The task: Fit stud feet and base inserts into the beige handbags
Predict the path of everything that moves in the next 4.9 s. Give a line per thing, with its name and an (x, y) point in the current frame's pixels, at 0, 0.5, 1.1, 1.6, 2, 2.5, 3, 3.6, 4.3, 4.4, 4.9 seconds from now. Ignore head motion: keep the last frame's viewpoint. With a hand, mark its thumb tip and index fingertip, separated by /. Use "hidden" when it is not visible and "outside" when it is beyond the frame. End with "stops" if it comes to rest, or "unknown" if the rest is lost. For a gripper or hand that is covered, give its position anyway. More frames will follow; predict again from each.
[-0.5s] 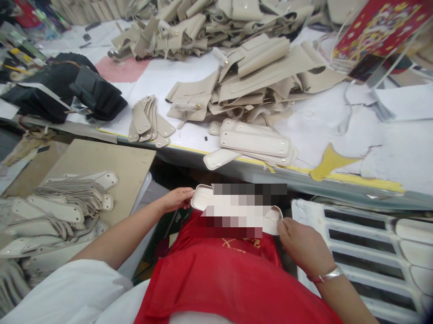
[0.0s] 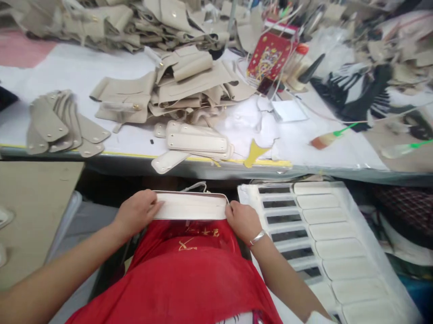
beige handbag with white base insert: (191, 207) (185, 205) (184, 205) (182, 204) (184, 205) (185, 208) (191, 209) (190, 210) (183, 206) stops
left hand: (167, 203)/(161, 206) (213, 226)/(220, 213) (215, 229)/(219, 214) (215, 233)/(221, 214) (140, 199)/(136, 204) (159, 198)/(155, 193) (204, 197)/(208, 199) (200, 200)/(206, 202) (161, 197)/(173, 198) (155, 198)/(167, 198) (156, 199)/(162, 198)
right hand: (229, 205)/(232, 211) (228, 204)/(231, 212) (223, 205)/(229, 210) (223, 208)/(228, 211) (216, 209)/(228, 209) (223, 204)/(228, 201) (219, 198)/(217, 199) (210, 198)/(215, 195) (180, 197)/(188, 191) (172, 198)/(180, 190) (193, 196)/(198, 192)

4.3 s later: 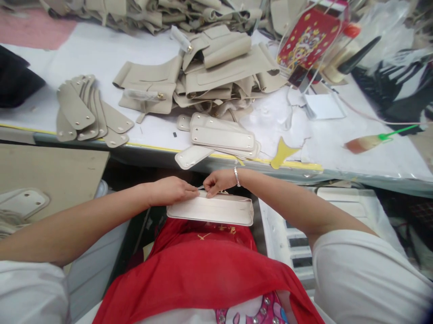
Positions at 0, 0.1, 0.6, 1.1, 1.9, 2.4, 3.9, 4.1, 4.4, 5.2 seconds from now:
left hand: (188, 198)/(199, 199) (182, 198)/(192, 198) (183, 200)/(187, 198) (225, 228)/(225, 227) (228, 220)/(225, 220) (225, 215)/(221, 217) (187, 210)/(184, 211) (181, 210)/(179, 210) (173, 208)/(173, 211) (221, 223)/(229, 197)
right hand: (208, 200)/(214, 192) (200, 199)/(207, 191) (220, 198)/(226, 195) (246, 233)/(243, 232) (246, 223)/(256, 219) (238, 219)/(233, 225) (204, 211)/(198, 218) (200, 212)/(193, 218) (183, 211)/(175, 218) (281, 157)/(295, 158)

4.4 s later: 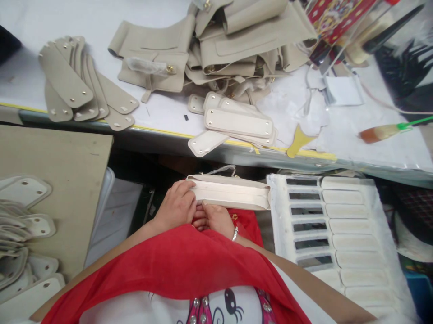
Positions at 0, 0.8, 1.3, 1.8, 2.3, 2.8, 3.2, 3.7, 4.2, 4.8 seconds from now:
beige handbag with white base insert: (229, 193) (227, 200) (234, 198) (245, 201) (248, 205) (246, 208) (247, 200) (241, 201) (241, 201) (236, 199)
yellow plastic scraper: (299, 140) (301, 143) (314, 156) (266, 194) (267, 194) (258, 194) (277, 179) (274, 213) (267, 211) (257, 213)
left hand: (194, 199)/(194, 202) (241, 213)/(250, 187) (257, 218)/(263, 190) (287, 173)/(272, 184) (283, 183)/(269, 193) (269, 193)/(258, 197) (273, 223)/(272, 185) (268, 212)/(276, 187) (268, 209)/(284, 189) (282, 201)/(269, 190)
right hand: (203, 201)/(196, 209) (309, 146)/(322, 147) (322, 165)/(324, 163) (283, 186)/(283, 193) (276, 183)/(275, 188) (260, 187)/(260, 189) (295, 176)/(292, 183) (307, 224)/(301, 220) (292, 216)/(286, 213) (279, 213)/(277, 215)

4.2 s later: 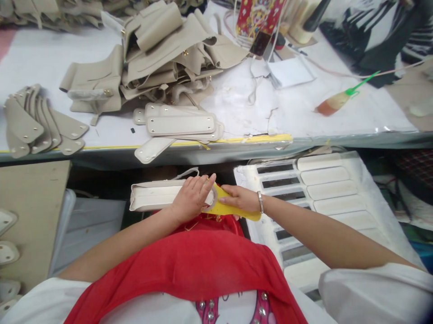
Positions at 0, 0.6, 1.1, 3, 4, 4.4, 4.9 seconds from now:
beige handbag with white base insert: (173, 195) (173, 195) (163, 198) hidden (164, 194) stops
yellow plastic scraper: (225, 202) (217, 207) (233, 186) (141, 177) (168, 183) (158, 215) (134, 225)
left hand: (206, 199)/(214, 177) (218, 189)/(210, 181) (116, 172)/(135, 165) unknown
right hand: (219, 201)/(221, 200) (214, 201)/(218, 204) (226, 184)/(231, 181) (118, 187)/(135, 181) (154, 177)/(169, 179) (155, 212)/(165, 216) (133, 220)/(141, 224)

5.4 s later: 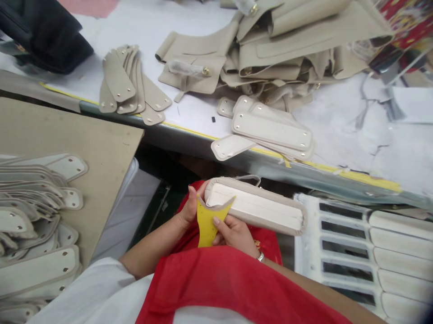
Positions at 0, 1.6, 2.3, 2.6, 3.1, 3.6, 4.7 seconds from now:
beige handbag with white base insert: (254, 206) (255, 207) (257, 208) (263, 210) (251, 211) (254, 216) (245, 213)
yellow plastic scraper: (210, 220) (213, 216) (215, 213) (219, 214) (280, 188) (335, 165) (335, 165)
left hand: (190, 185)/(217, 180) (206, 180)/(215, 182) (227, 181)/(222, 181) (233, 183)/(221, 181) (199, 189)/(204, 181) (209, 205)/(210, 186) (200, 196)/(205, 185)
right hand: (212, 217)/(210, 224) (221, 206)/(208, 226) (220, 203)/(210, 226) (225, 204)/(211, 220) unknown

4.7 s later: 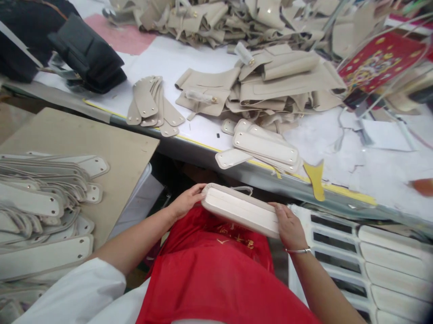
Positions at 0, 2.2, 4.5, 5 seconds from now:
beige handbag with white base insert: (242, 211) (251, 213) (239, 218) (239, 218)
beige studded base panel: hidden hidden outside (97, 215)
left hand: (206, 194)/(210, 186) (210, 211)/(228, 184) outside unknown

